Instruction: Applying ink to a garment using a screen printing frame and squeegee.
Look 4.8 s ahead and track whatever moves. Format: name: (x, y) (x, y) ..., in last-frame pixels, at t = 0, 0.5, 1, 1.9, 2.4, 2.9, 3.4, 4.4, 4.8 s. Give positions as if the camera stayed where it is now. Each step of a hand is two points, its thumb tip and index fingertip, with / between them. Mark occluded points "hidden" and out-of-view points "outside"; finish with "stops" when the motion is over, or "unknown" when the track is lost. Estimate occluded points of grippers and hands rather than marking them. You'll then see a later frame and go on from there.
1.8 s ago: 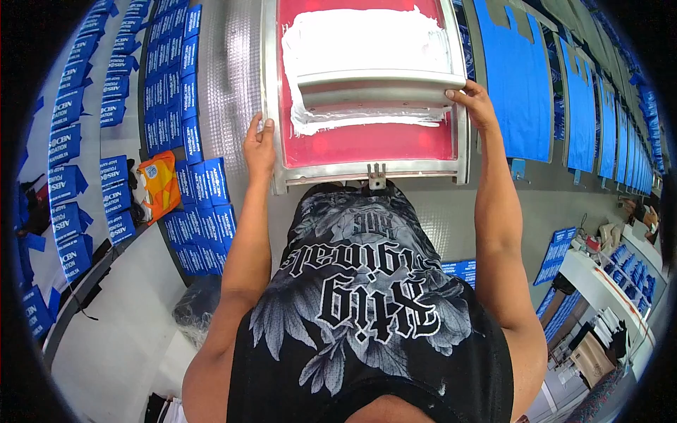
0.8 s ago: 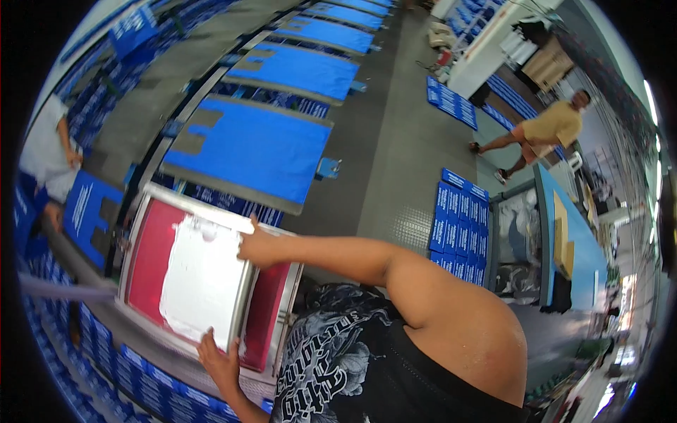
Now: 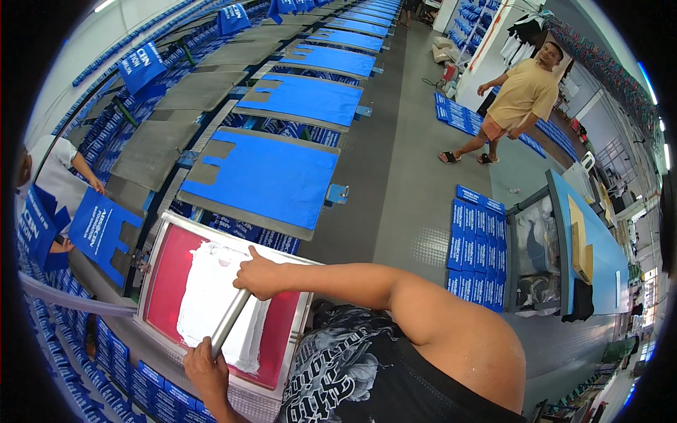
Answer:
metal squeegee: (230, 320) (210, 316) (286, 322) (279, 323) stops
left hand: (216, 356)/(206, 340) (188, 386)/(159, 377) (291, 417)/(283, 416) (288, 415)/(285, 416) (316, 396)/(313, 396) (341, 399)/(340, 401) (332, 402)/(328, 403) outside outside
right hand: (258, 287)/(251, 287) (241, 328)/(241, 316) (289, 326)/(286, 318) (285, 328)/(294, 333) (383, 302)/(384, 302) (419, 299)/(424, 302) (422, 309)/(418, 300) (414, 362)/(414, 352) (411, 368)/(408, 355)

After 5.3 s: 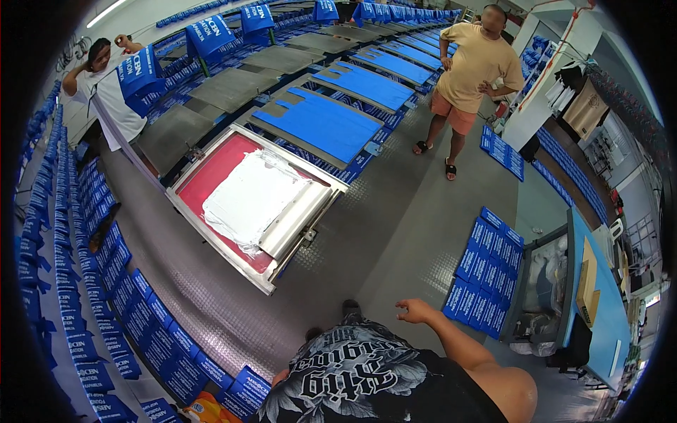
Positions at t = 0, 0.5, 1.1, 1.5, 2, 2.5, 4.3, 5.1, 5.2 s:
left hand: (287, 380)/(284, 384) (281, 386)/(279, 389) (280, 380)/(280, 379) (284, 383)/(285, 379) (280, 394)/(283, 385) (274, 394)/(279, 386) (314, 349)/(315, 339) (339, 348)/(332, 341) (334, 346)/(327, 339)
right hand: (397, 318)/(398, 305) (364, 237)/(373, 191) (326, 225)/(312, 175) (390, 341)/(399, 337) (368, 326)/(374, 313) (381, 333)/(387, 325) (406, 270)/(409, 267) (403, 256)/(404, 253) (400, 255)/(401, 252)

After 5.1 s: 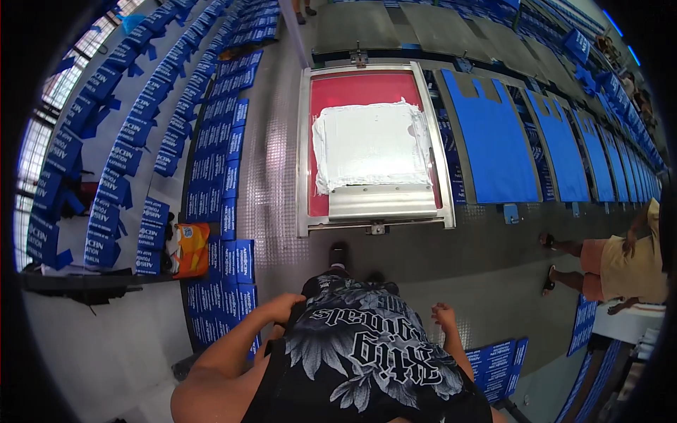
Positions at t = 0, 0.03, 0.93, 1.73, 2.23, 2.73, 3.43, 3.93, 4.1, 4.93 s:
left hand: (302, 318)/(305, 307) (300, 314)/(304, 303) (292, 277)/(299, 274) (341, 278)/(358, 259) (347, 280)/(357, 278) (308, 285)/(314, 281) (292, 262)/(297, 266) (296, 260)/(310, 264) (281, 262)/(290, 259) (340, 203)/(343, 211)
right hand: (431, 307)/(435, 305) (431, 304)/(435, 302) (420, 274)/(428, 263) (473, 305)/(471, 288) (456, 304)/(447, 290) (391, 300)/(388, 290) (415, 271)/(415, 282) (424, 281)/(411, 288) (430, 256)/(408, 260) (432, 196)/(440, 200)

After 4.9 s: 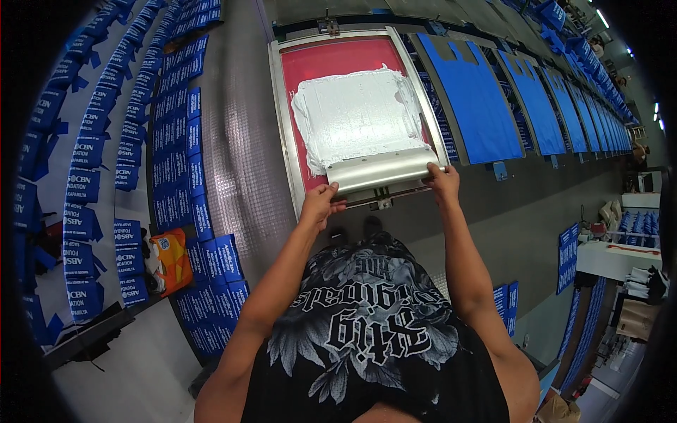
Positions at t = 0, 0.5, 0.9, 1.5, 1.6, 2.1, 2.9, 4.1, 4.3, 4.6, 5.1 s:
metal squeegee: (383, 171) (422, 126) (358, 95) (350, 73) (351, 82) (375, 144) (349, 113) (346, 126) (351, 125) (355, 127) (363, 130)
left hand: (336, 184)/(339, 191) (382, 218)/(379, 221) (385, 224)/(375, 235) (316, 81)/(311, 64) (308, 92)/(308, 76) (321, 174)/(324, 154) (310, 139)/(306, 129) (300, 157)/(293, 150) (306, 156)/(297, 149) (300, 151)/(296, 141) (297, 152)/(304, 137)
right hand: (426, 164)/(433, 166) (410, 150)/(413, 138) (381, 99)/(377, 96) (390, 76)/(382, 68) (394, 84)/(386, 79) (421, 149)/(417, 144) (508, 309)/(499, 309) (581, 229)/(600, 232) (483, 207)/(507, 192) (435, 206)/(458, 184) (424, 141)/(439, 104)

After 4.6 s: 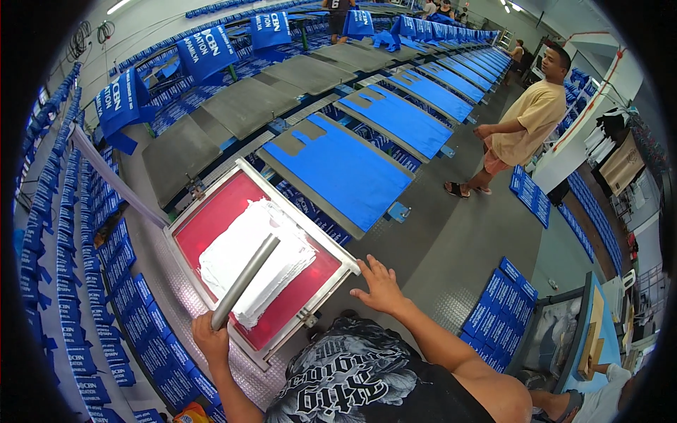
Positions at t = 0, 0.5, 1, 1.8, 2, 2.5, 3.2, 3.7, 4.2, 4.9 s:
metal squeegee: (246, 280) (254, 279) (262, 271) (269, 280) (270, 284) (258, 273) (265, 272) (242, 235) (261, 262) (260, 263)
left hand: (222, 320)/(215, 315) (222, 321)/(218, 308) (234, 312)/(229, 299) (237, 320)/(233, 308) (239, 323)/(234, 309) (230, 319)/(224, 306) (239, 317)/(232, 301) (219, 270)/(213, 259) (226, 289)/(225, 276) (232, 302)/(227, 287)
right hand: (353, 293)/(361, 261) (300, 257)/(289, 221) (299, 238)/(291, 235) (308, 248)/(302, 247) (310, 251)/(301, 248) (592, 233)/(542, 191) (308, 236)/(293, 232) (275, 202)/(268, 202) (303, 232)/(291, 231) (302, 234)/(290, 232)

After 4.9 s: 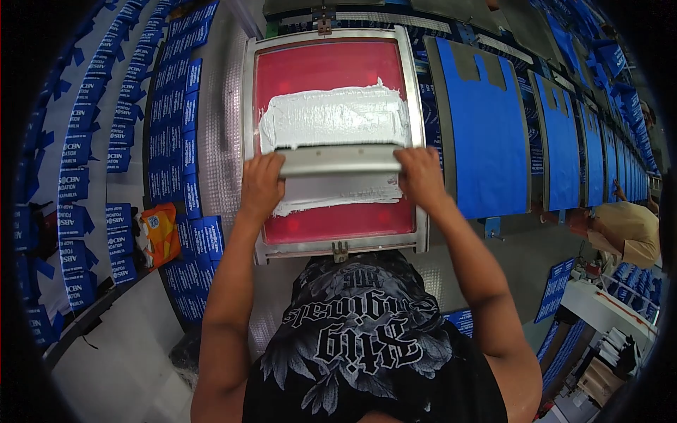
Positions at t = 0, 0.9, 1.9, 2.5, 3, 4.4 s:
metal squeegee: (341, 160) (347, 118) (335, 210) (332, 151) (333, 197) (336, 217)
left hand: (277, 176)/(283, 158) (285, 132)/(292, 114) (275, 220)/(282, 201) (282, 169)/(286, 149) (278, 211)/(278, 196) (289, 232)/(292, 216)
right hand: (407, 167)/(399, 155) (412, 121)/(401, 108) (397, 229)/(392, 213) (390, 153)/(384, 145) (407, 198)/(392, 183) (391, 223)/(382, 209)

